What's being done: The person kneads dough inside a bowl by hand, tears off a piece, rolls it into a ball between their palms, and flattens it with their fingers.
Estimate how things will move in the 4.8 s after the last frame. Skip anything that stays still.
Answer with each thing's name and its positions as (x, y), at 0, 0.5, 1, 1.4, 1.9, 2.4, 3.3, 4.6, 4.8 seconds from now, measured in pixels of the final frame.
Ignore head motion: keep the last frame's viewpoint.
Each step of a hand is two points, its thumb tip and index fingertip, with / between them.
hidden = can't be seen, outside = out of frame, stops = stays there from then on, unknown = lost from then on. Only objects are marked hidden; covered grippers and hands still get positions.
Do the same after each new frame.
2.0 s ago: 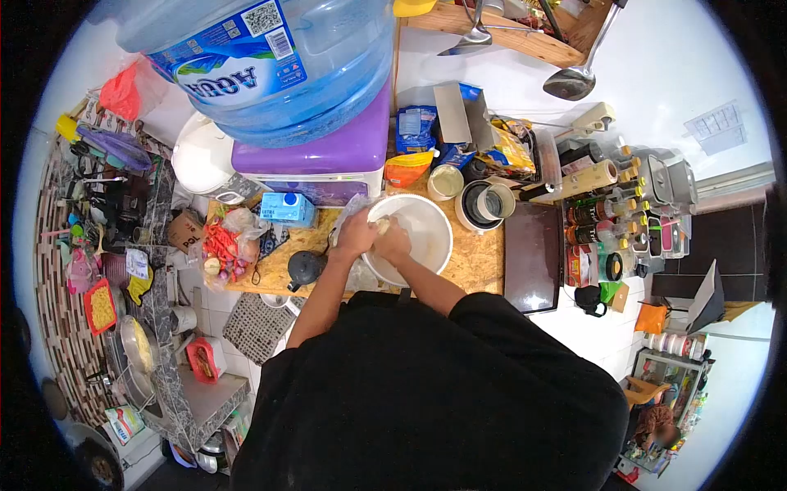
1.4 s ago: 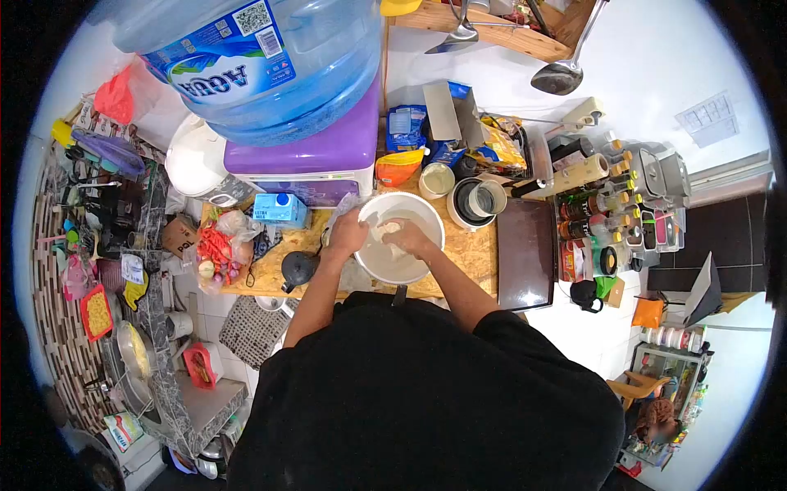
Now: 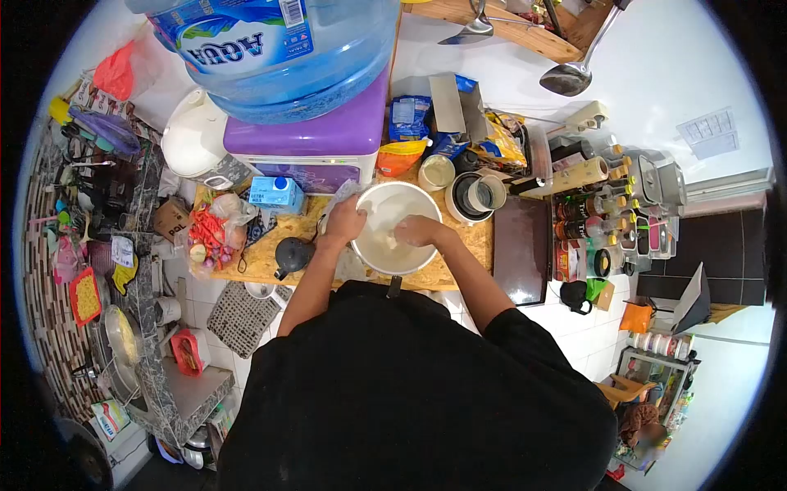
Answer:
lump of pale dough: (395, 241) (383, 252) (377, 241) (382, 241) (384, 230) (389, 220) (387, 234) (396, 235) (403, 252)
right hand: (392, 237)/(399, 234) (370, 247)/(378, 248) (366, 238)/(379, 239) (391, 194)/(383, 203) (367, 247)/(371, 248) (370, 223)/(371, 233) (375, 220)/(381, 233) (392, 239)/(387, 226) (399, 251)/(400, 242)

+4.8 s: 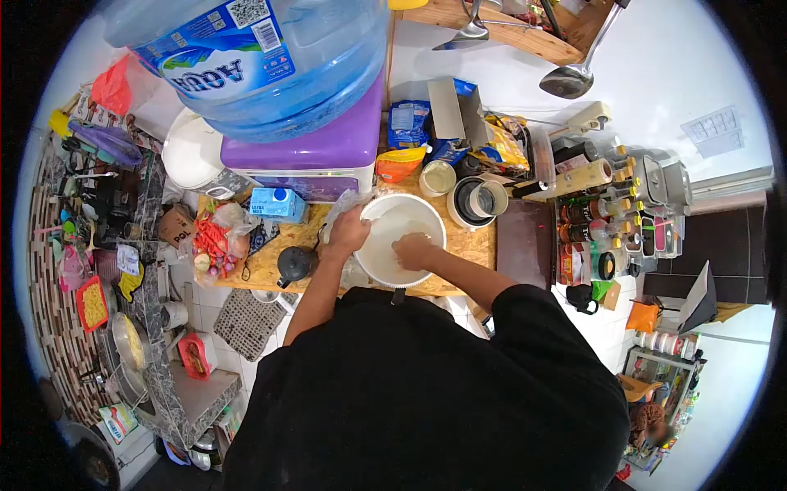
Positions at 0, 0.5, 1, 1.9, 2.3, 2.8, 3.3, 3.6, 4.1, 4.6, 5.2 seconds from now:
lump of pale dough: (405, 259) (389, 256) (403, 242) (388, 251) (386, 253) (400, 245) (393, 247) (392, 241) (396, 234) (387, 231) (384, 244)
right hand: (401, 258)/(402, 249) (379, 251)/(392, 253) (378, 248)/(388, 249) (377, 256)/(390, 257) (384, 217)/(369, 230) (391, 252)/(399, 264) (386, 255)/(393, 246) (385, 248)/(391, 247) (389, 260)/(399, 261) (369, 247)/(375, 253) (377, 255)/(386, 263)

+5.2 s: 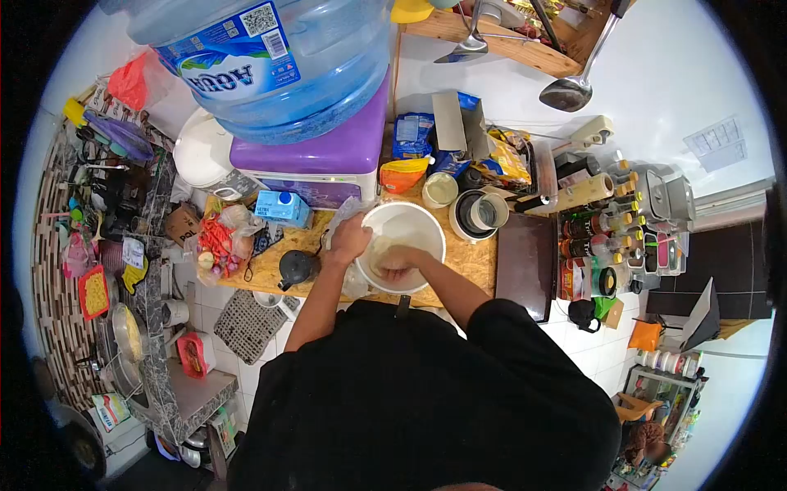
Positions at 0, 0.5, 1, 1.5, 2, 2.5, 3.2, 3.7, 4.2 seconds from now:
lump of pale dough: (385, 253) (384, 251) (383, 260) (378, 259) (382, 253) (384, 254) (400, 259) stops
left hand: (369, 225)/(365, 215) (366, 226)/(363, 217) (369, 226)/(366, 216) (368, 230)/(368, 219) (364, 206)/(369, 221) (350, 204)/(354, 199) (388, 211)/(394, 218) (387, 211)/(393, 222) (404, 251)/(399, 234)
right hand: (377, 263)/(386, 272) (377, 260)/(383, 260) (387, 228)/(392, 237) (378, 233)/(384, 240) (384, 232)/(383, 248) (391, 245)/(395, 244) (402, 242)/(408, 238) (402, 232)/(405, 229) (416, 229)/(412, 230)

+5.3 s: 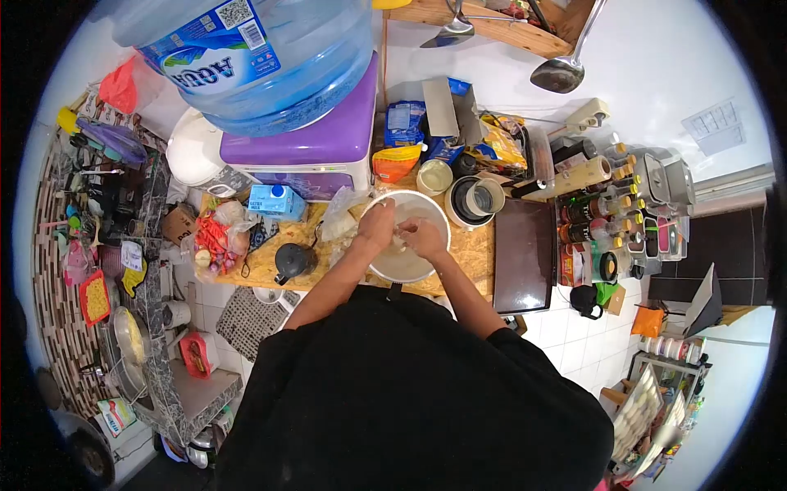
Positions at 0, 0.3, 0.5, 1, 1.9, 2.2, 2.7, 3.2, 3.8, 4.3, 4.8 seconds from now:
lump of pale dough: (398, 243) (398, 243) (398, 243) (389, 231) (385, 212) (387, 224) (385, 223) (386, 218) (384, 225) stops
left hand: (387, 219)/(387, 206) (391, 219)/(388, 208) (389, 219)/(382, 206) (368, 219)/(355, 210) (366, 221)/(362, 221) stops
right hand: (398, 231)/(400, 229) (399, 229)/(398, 225) (402, 230)/(400, 227) (384, 233)/(387, 223) (376, 227)/(386, 231) (376, 243)/(380, 242) (380, 249)/(384, 253) (378, 244)/(384, 246) (380, 253)/(388, 259) (380, 249)/(389, 247) (383, 258)/(387, 264)

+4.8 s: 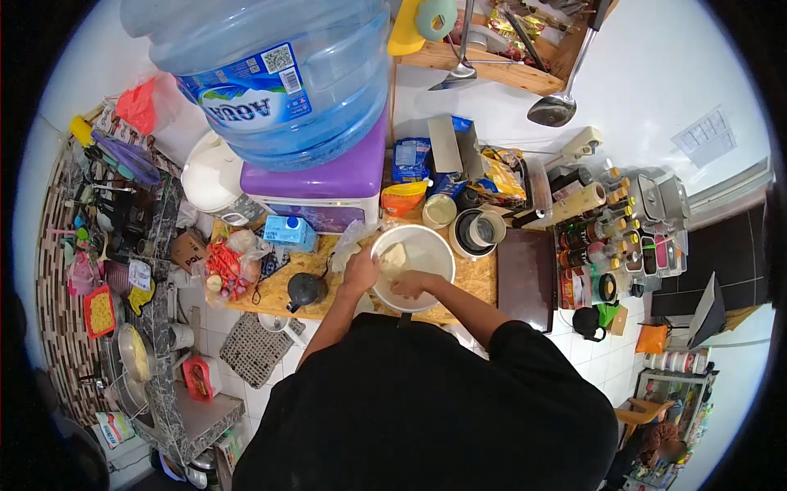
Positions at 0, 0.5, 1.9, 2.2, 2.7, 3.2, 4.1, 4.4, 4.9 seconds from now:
right hand: (392, 288)/(395, 293) (381, 254)/(388, 267) (392, 284)/(399, 283) (394, 286)/(398, 286) (380, 274)/(388, 282) (379, 273)/(387, 274) (389, 287)/(395, 287) (384, 275)/(392, 274) (389, 287)/(392, 289)

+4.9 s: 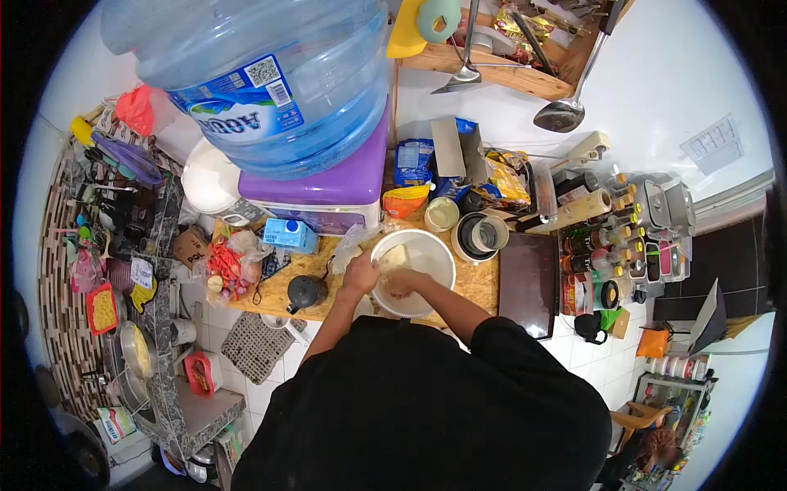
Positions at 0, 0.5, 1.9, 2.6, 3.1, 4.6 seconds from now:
right hand: (390, 290)/(392, 291) (383, 280)/(386, 276) (384, 257)/(394, 258) (387, 277)/(389, 281) (373, 267)/(388, 280) (382, 270)/(382, 270)

